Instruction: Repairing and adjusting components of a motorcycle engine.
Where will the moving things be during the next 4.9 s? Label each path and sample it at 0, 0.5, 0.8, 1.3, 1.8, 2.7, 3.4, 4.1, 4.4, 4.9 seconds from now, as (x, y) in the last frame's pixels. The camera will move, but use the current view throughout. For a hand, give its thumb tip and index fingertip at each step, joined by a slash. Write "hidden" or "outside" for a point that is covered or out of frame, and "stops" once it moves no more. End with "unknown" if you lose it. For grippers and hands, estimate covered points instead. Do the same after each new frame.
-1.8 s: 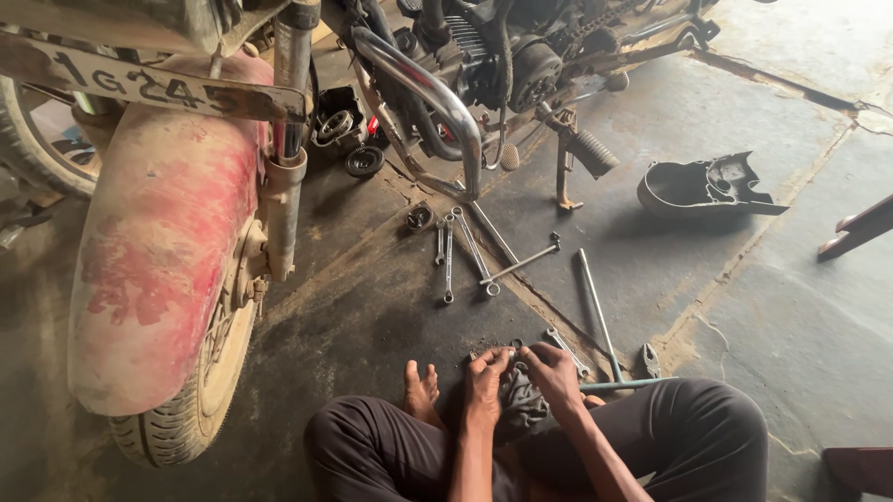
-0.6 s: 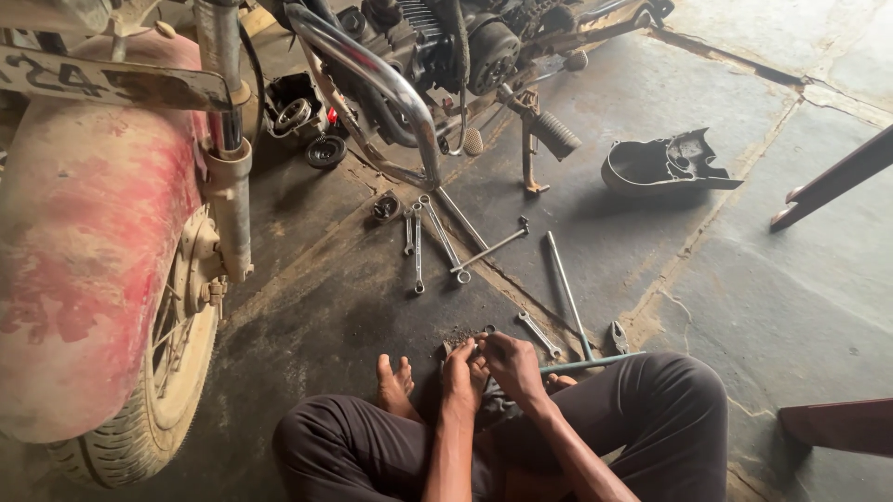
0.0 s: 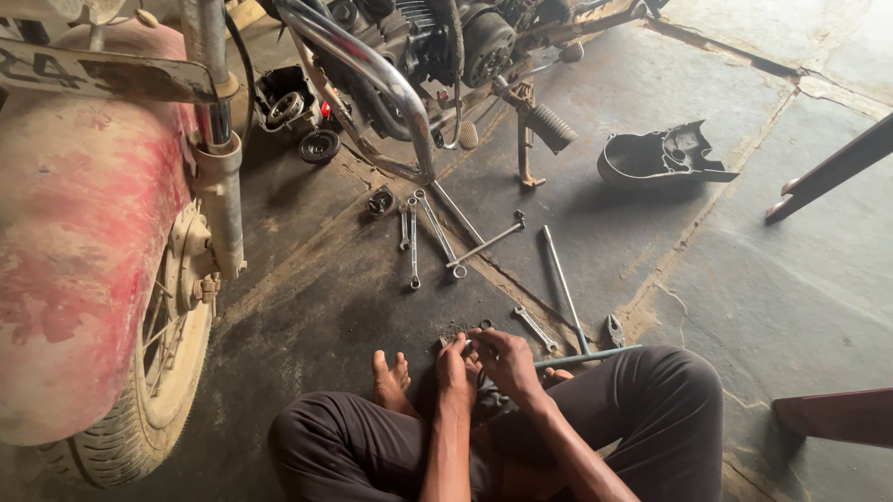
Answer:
right hand: (476, 343)/(471, 333) (478, 344)/(478, 340) (476, 346)/(481, 335) (479, 339)/(479, 336) (473, 354)/(476, 347) (476, 351)/(473, 344) (473, 351)/(469, 330) (471, 351)/(467, 333) (469, 349)/(472, 350) (467, 345)/(464, 361)

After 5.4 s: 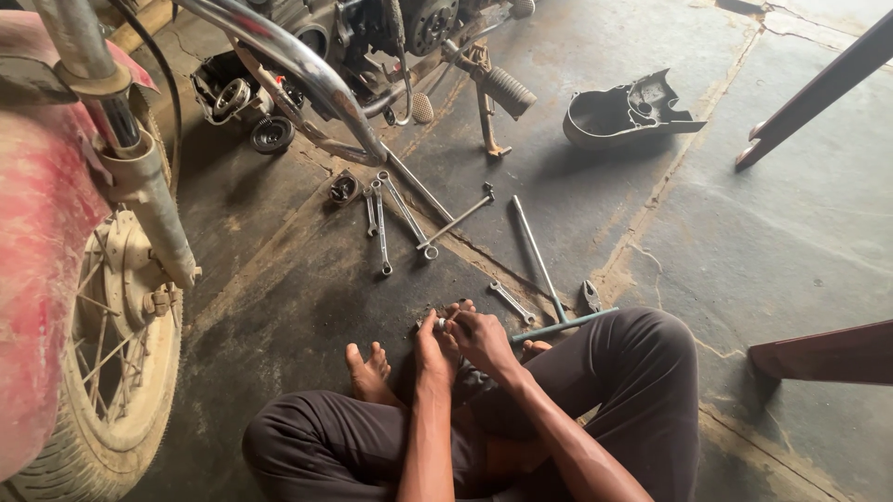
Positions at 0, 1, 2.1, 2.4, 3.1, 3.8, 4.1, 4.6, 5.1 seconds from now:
small cylindrical metal part: (440, 323) (436, 324) (433, 312) (435, 308) (439, 302) stops
left hand: (432, 311)/(455, 307) (429, 307)/(448, 302) (426, 299)/(448, 282) (432, 297)/(452, 283) stops
right hand: (450, 325)/(450, 324) (446, 324)/(444, 322) (448, 321)/(444, 306) (447, 316)/(445, 304) (449, 309)/(449, 299) stops

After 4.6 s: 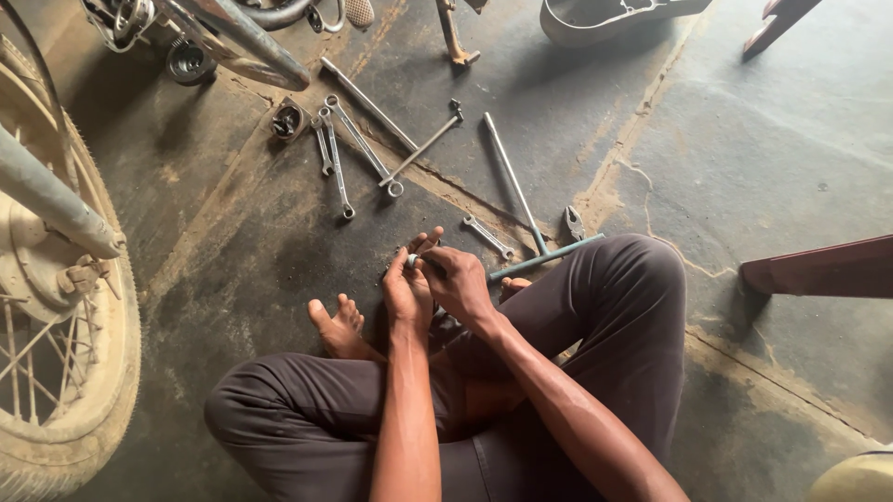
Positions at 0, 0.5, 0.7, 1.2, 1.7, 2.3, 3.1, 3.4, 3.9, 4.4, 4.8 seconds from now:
small cylindrical metal part: (412, 261) (413, 262) (413, 260) (415, 261) (410, 257) (399, 264) (385, 272) (393, 269) stops
small green-handled screwdriver: (428, 265) (428, 265) (432, 261) (432, 262) (428, 255) (454, 232) (430, 245) (410, 276) (410, 270) stops
left hand: (403, 247)/(422, 237) (406, 249)/(423, 238) (405, 248)/(424, 236) (406, 246)/(425, 234) (395, 245)/(416, 231) (439, 245)/(424, 225) (372, 264)/(392, 233) (382, 261)/(402, 230) stops
right hand: (422, 265)/(421, 254) (422, 264)/(421, 257) (425, 259)/(424, 249) (423, 260)/(422, 250) (432, 248)/(430, 263) (463, 230)/(455, 245) (422, 248)/(422, 238) (403, 281)/(399, 267) (405, 276)/(405, 265) stops

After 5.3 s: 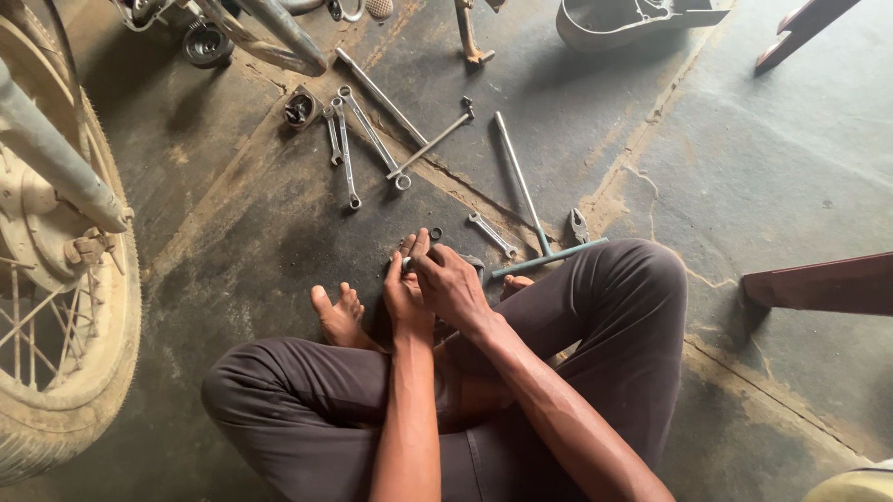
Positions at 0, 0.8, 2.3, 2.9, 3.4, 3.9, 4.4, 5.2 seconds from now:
small green-handled screwdriver: (420, 265) (425, 268) (438, 257) (442, 249) (437, 257) (426, 260) (427, 260) (454, 238)
right hand: (418, 272)/(416, 262) (421, 273)/(419, 261) (431, 253)/(431, 245) (449, 245)/(443, 255) (428, 258)/(428, 249) (421, 265)/(417, 251) (421, 266)/(420, 252) (464, 237)/(462, 238)

